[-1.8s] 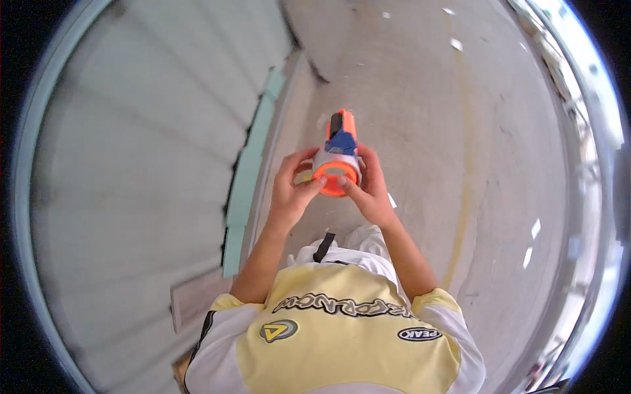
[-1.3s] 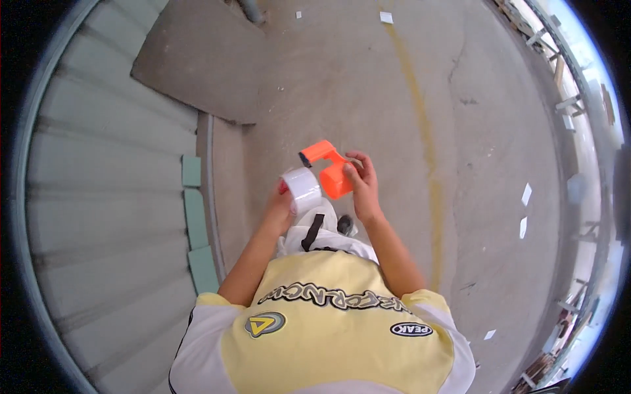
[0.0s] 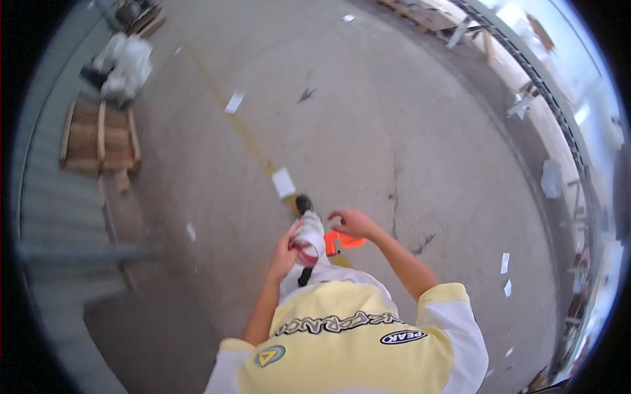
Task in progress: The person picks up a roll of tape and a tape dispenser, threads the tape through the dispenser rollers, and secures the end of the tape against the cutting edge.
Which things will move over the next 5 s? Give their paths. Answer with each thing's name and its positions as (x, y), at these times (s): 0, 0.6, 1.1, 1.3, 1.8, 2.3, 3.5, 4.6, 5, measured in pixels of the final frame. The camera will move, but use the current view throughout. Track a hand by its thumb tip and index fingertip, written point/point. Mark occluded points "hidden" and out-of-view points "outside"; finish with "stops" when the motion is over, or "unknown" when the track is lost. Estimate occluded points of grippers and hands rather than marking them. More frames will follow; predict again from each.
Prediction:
orange tape dispenser: (342, 241) (373, 224) (352, 3) (363, 5) outside outside (411, 7) (395, 16) (395, 15)
nearly empty tape roll: (306, 252) (290, 102) (319, 33) (337, 10) outside outside outside outside outside
left hand: (299, 249)/(300, 220) (285, 95)/(289, 90) (315, 25)/(320, 22) (334, 6)/(345, 6) outside outside (400, 7)/(398, 7) (394, 15)/(393, 17) (395, 13)/(393, 16)
right hand: (333, 229)/(330, 217) (373, 209)/(379, 214) (354, 1)/(355, 1) (359, 1)/outside outside outside (413, 6)/(413, 9) (414, 16)/(417, 18) (417, 24)/(420, 25)

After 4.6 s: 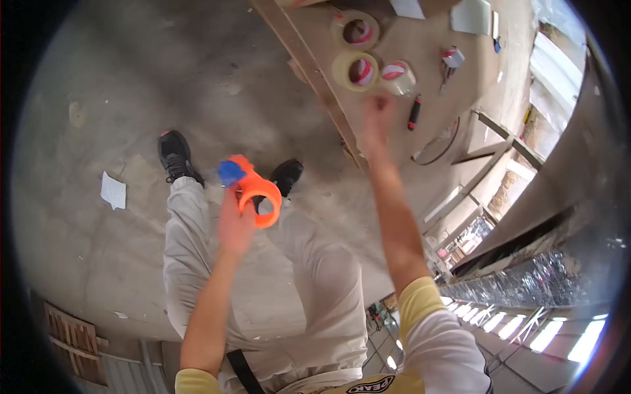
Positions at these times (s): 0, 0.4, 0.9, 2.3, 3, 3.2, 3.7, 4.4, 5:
orange tape dispenser: (252, 190) (250, 187) (193, 270) hidden hidden hidden hidden hidden hidden
full clear tape roll: (355, 71) (340, 104) (236, 350) hidden hidden hidden hidden hidden hidden
left hand: (245, 200)/(243, 189) (253, 191)/(245, 179) (195, 286)/(186, 262) unknown
right hand: (362, 98)/(371, 91) (353, 113)/(364, 104) (274, 311)/(258, 267) unknown

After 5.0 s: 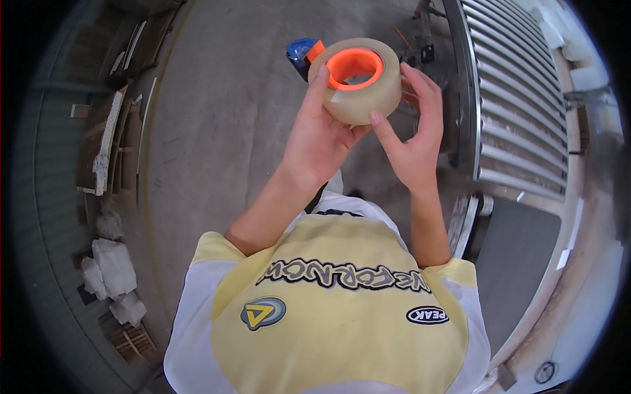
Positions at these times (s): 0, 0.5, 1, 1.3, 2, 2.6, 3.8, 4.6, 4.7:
orange tape dispenser: (335, 64) outside outside outside hidden hidden hidden hidden hidden
full clear tape roll: (355, 81) outside outside outside hidden hidden hidden hidden hidden
left hand: (322, 69)/(355, 69) outside outside outside unknown
right hand: (374, 115)/(401, 71) outside outside outside unknown

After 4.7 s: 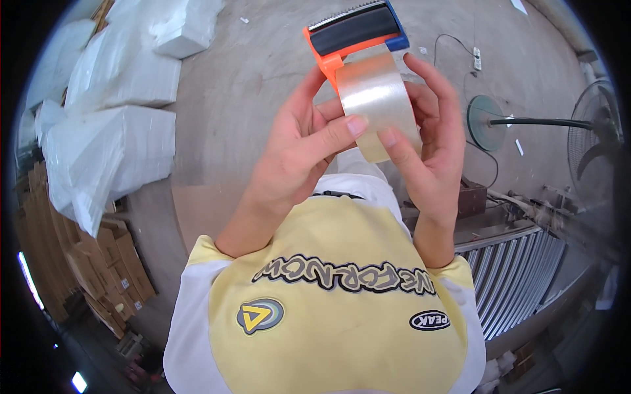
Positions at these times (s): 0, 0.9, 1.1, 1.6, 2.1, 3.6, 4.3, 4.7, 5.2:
orange tape dispenser: (350, 44) outside outside hidden hidden hidden hidden hidden (604, 109)
full clear tape roll: (378, 106) outside outside hidden hidden hidden hidden hidden (603, 104)
left hand: (359, 118)/(344, 61) outside outside unknown
right hand: (379, 133)/(410, 61) outside unknown

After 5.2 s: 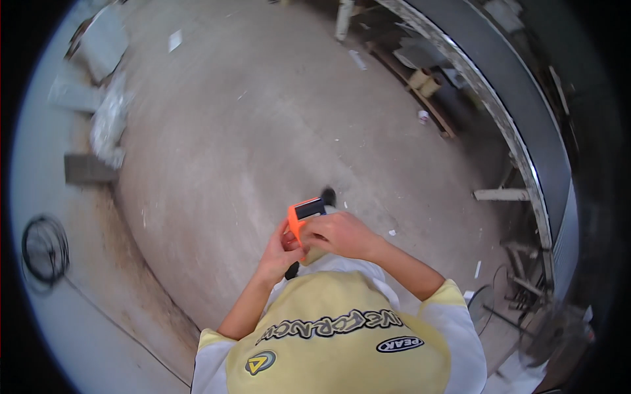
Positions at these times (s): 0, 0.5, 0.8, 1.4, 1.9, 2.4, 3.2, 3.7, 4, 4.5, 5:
orange tape dispenser: (303, 217) (252, 116) (239, 73) (219, 11) outside outside outside outside outside outside outside
full clear tape roll: (314, 246) (266, 138) (251, 83) (223, 15) outside outside outside outside outside outside outside
left hand: (304, 251)/(292, 216) (256, 135)/(252, 120) (241, 82)/(239, 76) (217, 13)/(217, 15) outside outside outside outside outside outside outside
right hand: (307, 242)/(309, 239) (256, 120)/(260, 120) (240, 69)/(244, 69) (220, 8)/(220, 7) outside outside outside outside outside outside outside

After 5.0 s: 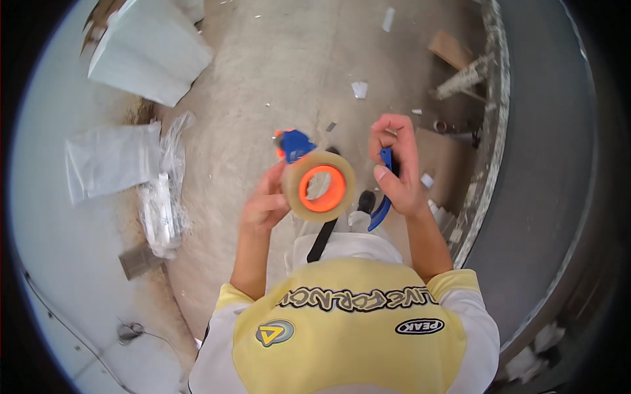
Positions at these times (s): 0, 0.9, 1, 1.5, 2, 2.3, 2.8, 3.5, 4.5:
orange tape dispenser: (309, 169) outside outside outside hidden hidden hidden hidden hidden
full clear tape roll: (319, 186) outside outside outside hidden hidden hidden hidden hidden
curved blue plastic cover: (384, 192) outside outside outside hidden hidden hidden hidden hidden
left hand: (281, 197)/(299, 153) outside outside outside unknown
right hand: (377, 169)/(375, 130) outside outside unknown

